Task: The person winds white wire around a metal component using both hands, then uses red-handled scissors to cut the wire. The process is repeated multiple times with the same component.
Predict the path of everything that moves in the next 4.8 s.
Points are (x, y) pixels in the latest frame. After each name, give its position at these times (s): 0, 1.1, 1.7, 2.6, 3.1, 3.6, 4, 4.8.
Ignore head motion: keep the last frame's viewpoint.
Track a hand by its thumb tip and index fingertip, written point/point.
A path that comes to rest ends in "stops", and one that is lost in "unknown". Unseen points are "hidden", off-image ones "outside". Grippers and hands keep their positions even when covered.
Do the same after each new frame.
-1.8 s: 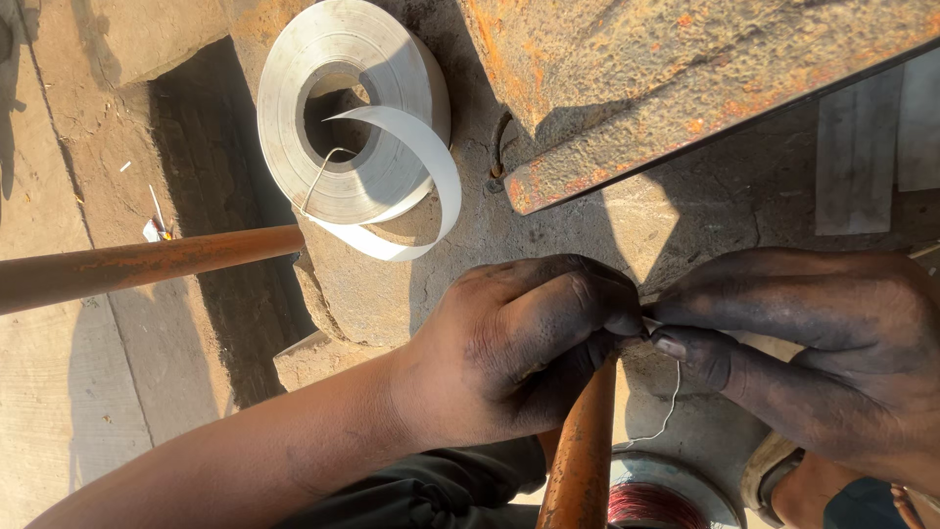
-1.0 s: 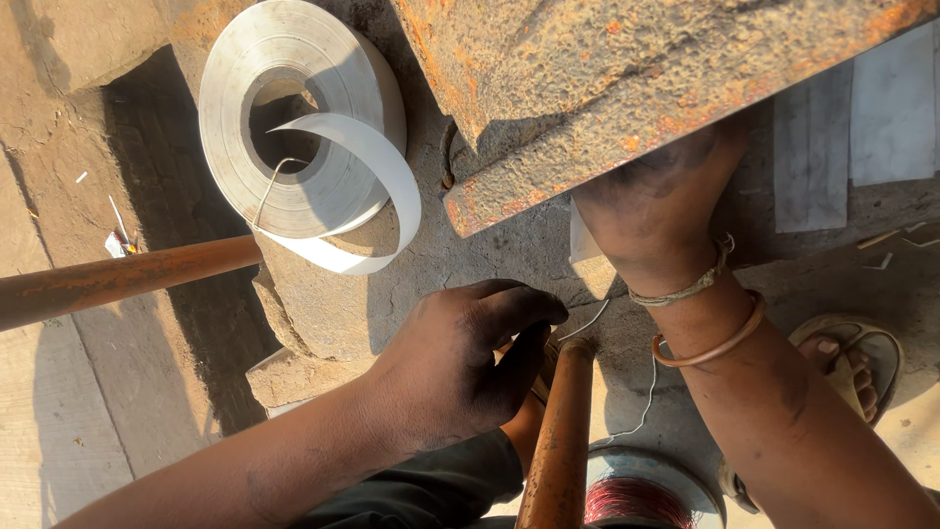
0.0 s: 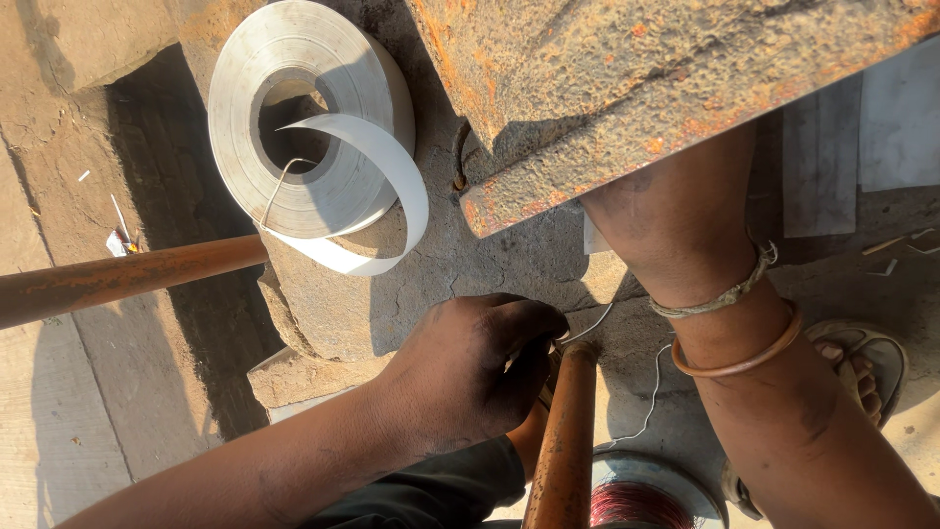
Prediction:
short bent piece of wire: hidden hidden hidden hidden hidden (609, 259) (611, 266) (607, 280)
narrow translucent insulation strip: (595, 232) (616, 223) (596, 227) hidden hidden hidden hidden hidden
left hand: (545, 355)/(561, 332) (615, 267)/(604, 282) (629, 278)/(631, 254) (602, 246)/(616, 208) (618, 269)/(623, 230) (620, 281)/(621, 245) (628, 286)/(622, 253) (608, 303)/(606, 279)
right hand: (548, 142)/(586, 89) (594, 136)/(603, 114) (611, 132)/(611, 133) (588, 152)/(600, 148) (584, 105)/(602, 69) (624, 122)/(633, 120) (621, 149)/(631, 162) (615, 107)/(618, 95)

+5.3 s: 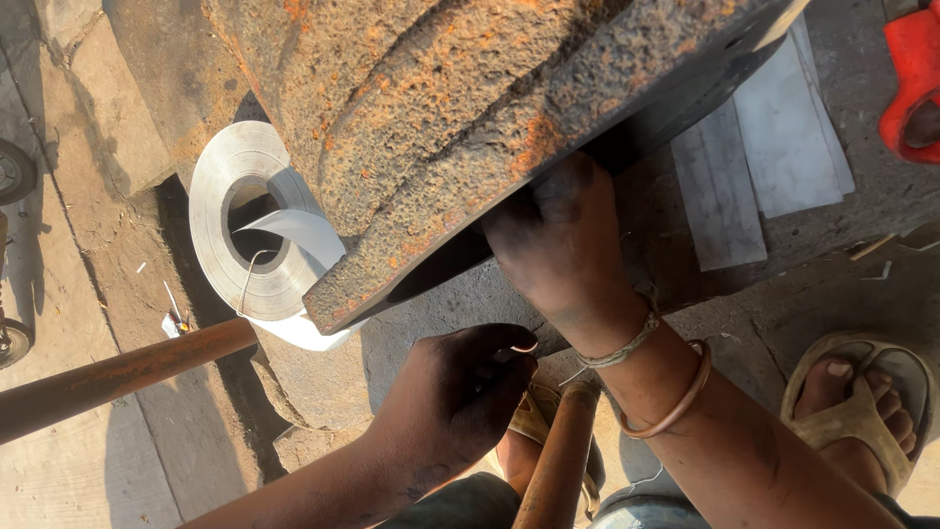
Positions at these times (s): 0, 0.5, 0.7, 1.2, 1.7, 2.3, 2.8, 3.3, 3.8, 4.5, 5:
rusty ribbed motor housing: (455, 103) (455, 103) (455, 103) (455, 103) (455, 103) (455, 103) (393, 33) (383, 55) (388, 22) (398, 22) (357, 16)
left hand: (523, 368)/(528, 345) (518, 370)/(531, 345) (521, 369)/(531, 347) (520, 395)/(541, 365) (533, 401)/(546, 376) (212, 286)/(214, 286) outside (138, 197)/(206, 174) (190, 211)/(249, 188) (223, 270)/(58, 201) (321, 218)/(262, 180)
right hand: (484, 178)/(480, 171) (496, 209)/(500, 198) (504, 192)/(503, 205) (471, 186)/(485, 170) (594, 261)/(586, 227) (581, 174)/(651, 14) outside unknown

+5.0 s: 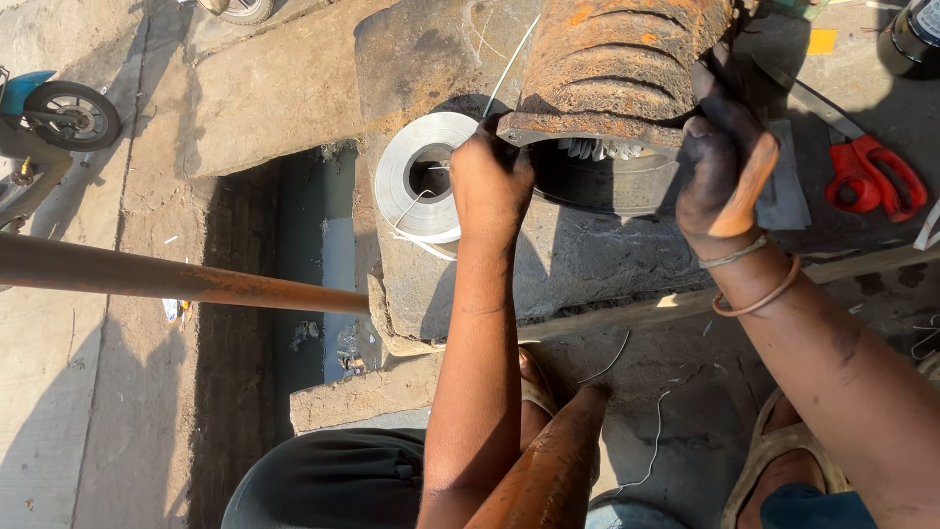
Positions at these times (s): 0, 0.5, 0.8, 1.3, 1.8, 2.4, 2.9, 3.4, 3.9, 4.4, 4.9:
rusty ribbed motor housing: (617, 66) (584, 76) (595, 79) (601, 74) (607, 77) (601, 120) (601, 121) (608, 121) (599, 120) (611, 123) (615, 116)
left hand: (533, 157)/(505, 124) (599, 199)/(553, 174) (568, 191)/(528, 148) (551, 177)/(523, 135) (561, 178)/(528, 131) (560, 179)/(519, 136) (563, 179)/(520, 137) (564, 179)/(524, 135) (559, 186)/(510, 138) (563, 180)/(523, 132) (565, 179)/(533, 139)

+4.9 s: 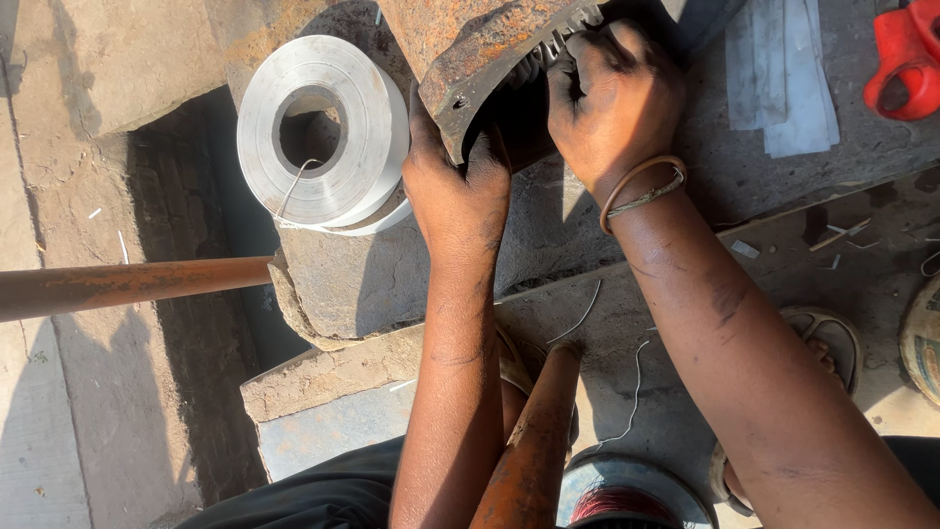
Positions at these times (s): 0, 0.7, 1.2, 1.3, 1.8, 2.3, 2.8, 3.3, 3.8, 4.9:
rusty ribbed motor housing: (529, 29) (521, 20) outside outside outside stops
white insulation paper sheet: (801, 81) (801, 81) (734, 19) (745, 5) (753, 38) (742, 31) (746, 15) (746, 42) outside (788, 189)
left hand: (482, 130)/(430, 77) (476, 133)/(411, 73) (488, 149)/(432, 76) (480, 174)/(435, 96) (419, 188)/(396, 147) (445, 189)/(426, 137) (433, 198)/(413, 142) (422, 194)/(406, 134) (407, 187)/(377, 128) (637, 219)/(663, 164)
right hand: (566, 70)/(573, 46) (736, 63)/(749, 83) (737, 58)/(784, 34) (751, 40)/(793, 14) (783, 66)/(806, 47) (772, 52)/(800, 50) (789, 31)/(813, 20) (772, 62)/(834, 43) (794, 39)/(837, 15) (716, 258)/(705, 179)

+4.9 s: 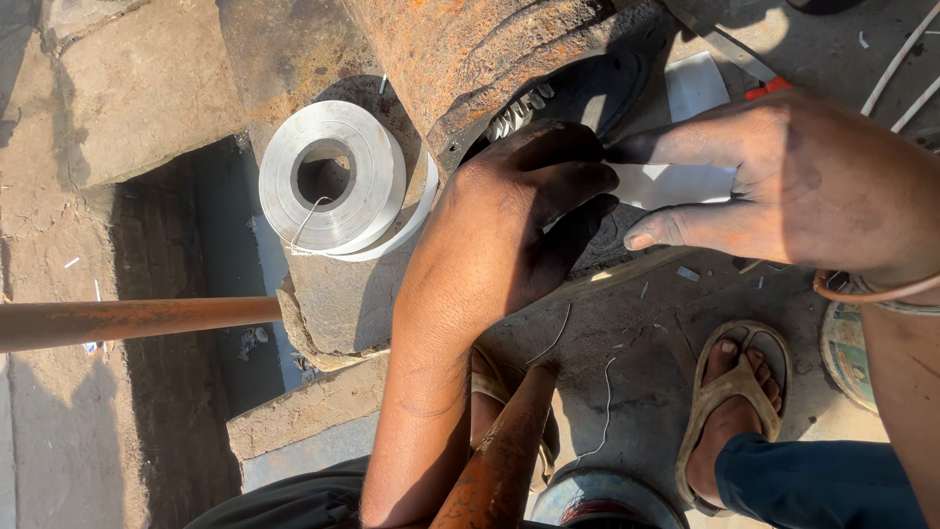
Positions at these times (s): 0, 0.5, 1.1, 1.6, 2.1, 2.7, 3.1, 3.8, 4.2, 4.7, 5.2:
white insulation paper sheet: (671, 184) (669, 168) (655, 168) (589, 133) (565, 133) (556, 124) (558, 125) (564, 109) (566, 124) (571, 115) (580, 110)
left hand: (592, 219)/(606, 178) (604, 186)/(600, 145) (582, 184)/(597, 154) (559, 179)/(552, 165) (565, 201)/(560, 175) (565, 202)/(558, 174) (565, 198)/(556, 170) (568, 201)/(558, 172) (572, 200)/(561, 179) (568, 200)/(561, 170) (566, 203)/(565, 183)
right hand: (648, 247)/(639, 194) (648, 214)/(655, 185) (647, 190)/(648, 174) (600, 161)/(605, 149) (568, 122)/(580, 130) (557, 112)/(561, 105) (555, 116)/(565, 121) (542, 109)/(569, 89) (538, 160)/(593, 109) (564, 130)/(586, 120) (577, 146)/(604, 118)

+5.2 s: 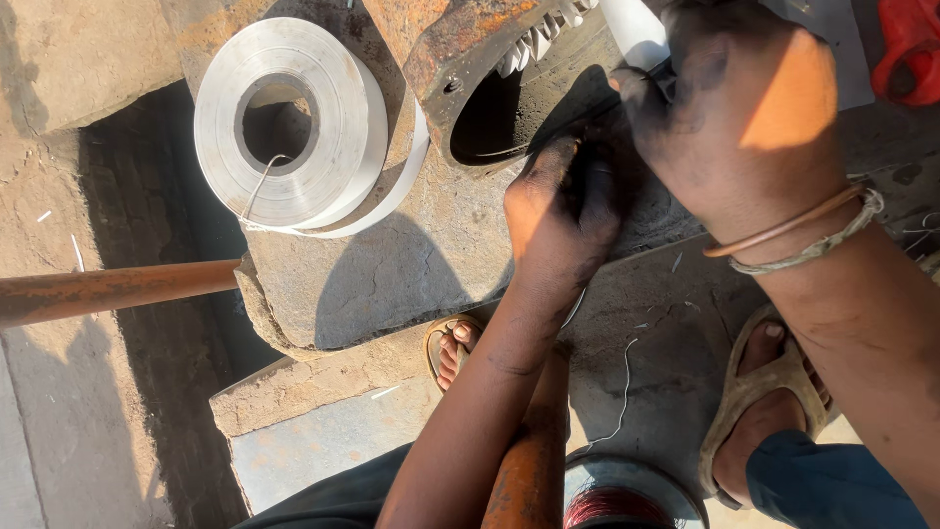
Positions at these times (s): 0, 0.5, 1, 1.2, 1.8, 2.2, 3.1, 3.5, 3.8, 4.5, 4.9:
white insulation paper sheet: (837, 51) (837, 51) (837, 51) (837, 51) (837, 51) (837, 51) (837, 51) (837, 51) (837, 51) (799, 14) outside
left hand: (602, 161)/(601, 134) (604, 163)/(596, 127) (614, 160)/(605, 127) (614, 164)/(605, 128) (609, 166)/(604, 131) (608, 169)/(603, 134) (606, 165)/(601, 133) (605, 169)/(602, 134) (602, 167)/(597, 132) (601, 159)/(593, 135) (684, 148)/(682, 113)
right hand: (625, 83)/(669, 40) (650, 40)/(663, 42) (677, 36)/(667, 36) (666, 29)/(659, 26) (672, 34)/(673, 40) (666, 19)/(668, 42) (664, 8)/(661, 37) (646, 14)/(663, 32) (639, 45)/(630, 51) outside outside

